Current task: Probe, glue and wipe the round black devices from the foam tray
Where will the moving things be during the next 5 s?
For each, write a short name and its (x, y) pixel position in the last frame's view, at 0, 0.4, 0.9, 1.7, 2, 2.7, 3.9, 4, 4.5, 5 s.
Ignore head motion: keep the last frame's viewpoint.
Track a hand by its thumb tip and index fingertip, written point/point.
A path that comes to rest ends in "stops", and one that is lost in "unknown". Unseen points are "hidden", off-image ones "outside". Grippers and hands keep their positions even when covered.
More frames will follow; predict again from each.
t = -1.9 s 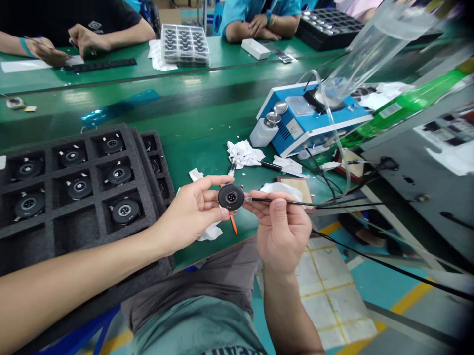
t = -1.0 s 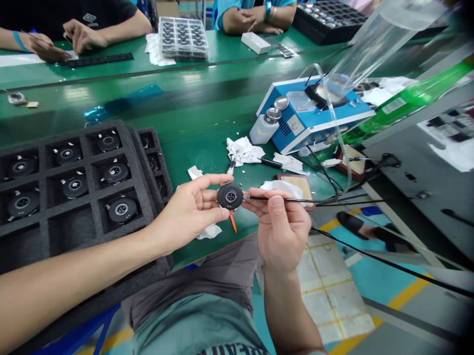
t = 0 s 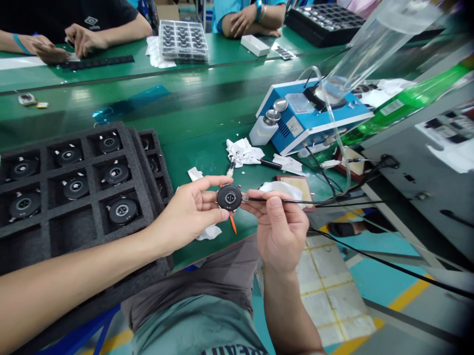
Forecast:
round black device: (230, 197) (229, 198) (230, 198) (229, 195) (224, 187) (205, 168) (226, 193) (228, 195) (233, 199) (233, 201)
thin black cabled probe: (276, 200) (276, 201) (276, 201) (276, 198) (280, 200) (262, 206) stops
glue syringe: (230, 170) (230, 170) (230, 170) (230, 170) (230, 170) (230, 170) (324, 152) (333, 164) (335, 192) (331, 192)
left hand: (239, 217)/(234, 183) (239, 217)/(234, 183) (238, 217)/(234, 183) (241, 213)/(231, 180) (234, 203)/(223, 172) (220, 183)/(202, 155) (234, 212)/(228, 180) (236, 215)/(231, 182) (240, 219)/(236, 186) (242, 220)/(237, 187)
right hand: (273, 196)/(264, 196) (273, 196)/(264, 197) (272, 197)/(264, 197) (272, 196)/(261, 195) (276, 198)/(265, 196) (240, 211)/(232, 211) (325, 150)/(323, 139) (390, 144)/(343, 163) outside/(364, 218) (457, 157)/(359, 218)

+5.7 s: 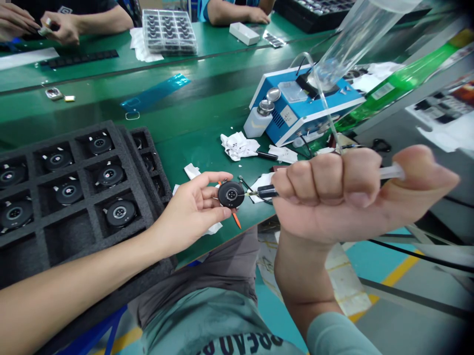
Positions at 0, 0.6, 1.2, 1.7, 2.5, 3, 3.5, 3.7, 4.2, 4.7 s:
round black device: (231, 194) (232, 196) (232, 196) (232, 196) (231, 195) (222, 184) (219, 178) (221, 179) (222, 179) (223, 184)
thin black cabled probe: (259, 198) (259, 198) (259, 198) (259, 198) (259, 198) (259, 198) (259, 198) (261, 195) (286, 211) (280, 195)
glue syringe: (329, 181) (320, 174) (310, 175) (311, 180) (343, 173) (261, 145) (237, 164) stops
left hand: (240, 213)/(234, 181) (241, 215)/(235, 182) (239, 216)/(235, 183) (241, 215)/(234, 183) (241, 215)/(234, 182) (236, 202)/(220, 171) (235, 196)/(217, 165) (238, 196)/(219, 165) (236, 199)/(219, 166) (234, 203)/(222, 168)
right hand: outside/(352, 205) (432, 122)/(353, 198) (417, 131)/(341, 198) (433, 153)/(339, 202) (464, 126)/(376, 194) (257, 142)/(248, 139) (323, 172)/(338, 157) (308, 176)/(317, 170) (320, 201)/(314, 195) (280, 196)/(272, 194)

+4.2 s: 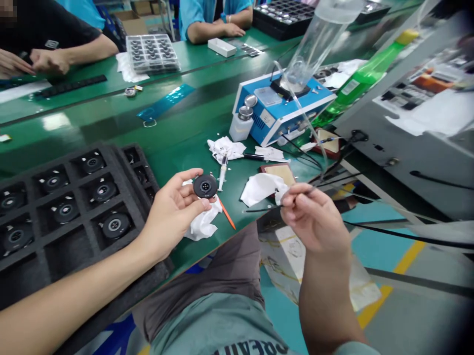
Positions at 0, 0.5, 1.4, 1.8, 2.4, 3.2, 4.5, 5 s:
round black device: (205, 185) (207, 190) (210, 192) stops
thin black cabled probe: (270, 208) (260, 194) (252, 187) (252, 187) (251, 189) (248, 191) (248, 189) (251, 188)
left hand: (218, 202)/(202, 174) (217, 206)/(206, 175) (220, 207)/(210, 177) (220, 208)/(211, 178) (220, 209)/(213, 179) (221, 211)/(213, 181) (218, 211)/(209, 181) (220, 207)/(208, 180)
right hand: (295, 195)/(291, 191) (258, 195)/(250, 194) (253, 186)/(245, 185) (253, 185)/(246, 185) (251, 187)/(244, 187) (249, 189)/(244, 190) (243, 188)/(237, 189) (243, 185)/(235, 186)

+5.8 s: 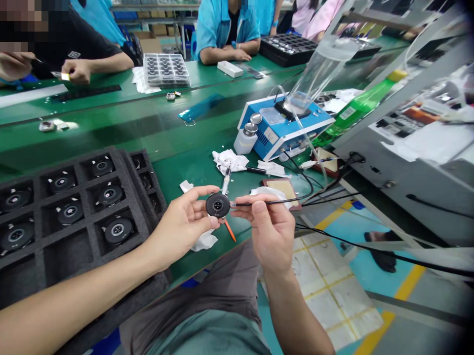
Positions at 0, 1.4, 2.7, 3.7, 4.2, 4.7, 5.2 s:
right hand: (257, 201)/(249, 201) (253, 202)/(254, 202) (241, 205)/(247, 204) stops

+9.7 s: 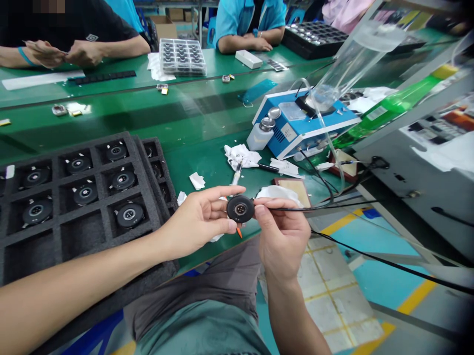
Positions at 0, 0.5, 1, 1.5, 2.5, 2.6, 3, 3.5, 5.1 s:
round black device: (240, 209) (240, 208) (240, 208) (241, 207) (129, 151) outside outside (58, 234) hidden
thin black cabled probe: (281, 209) (280, 208) (284, 207) (289, 205) (256, 244) (254, 247) (256, 231) (256, 231) hidden
left hand: (242, 229)/(247, 191) (243, 230)/(244, 192) (244, 230)/(245, 193) (249, 229)/(245, 193) (145, 185)/(134, 132) (27, 173)/outside outside (59, 251)/(59, 219) (64, 273)/(88, 239)
right hand: (258, 206)/(265, 207) (257, 205)/(265, 207) (258, 205)/(264, 206) (257, 205)/(265, 204) (244, 241)/(245, 229) (244, 244)/(246, 232) (244, 242)/(241, 240) (230, 253)/(230, 240) (234, 192)/(224, 197)

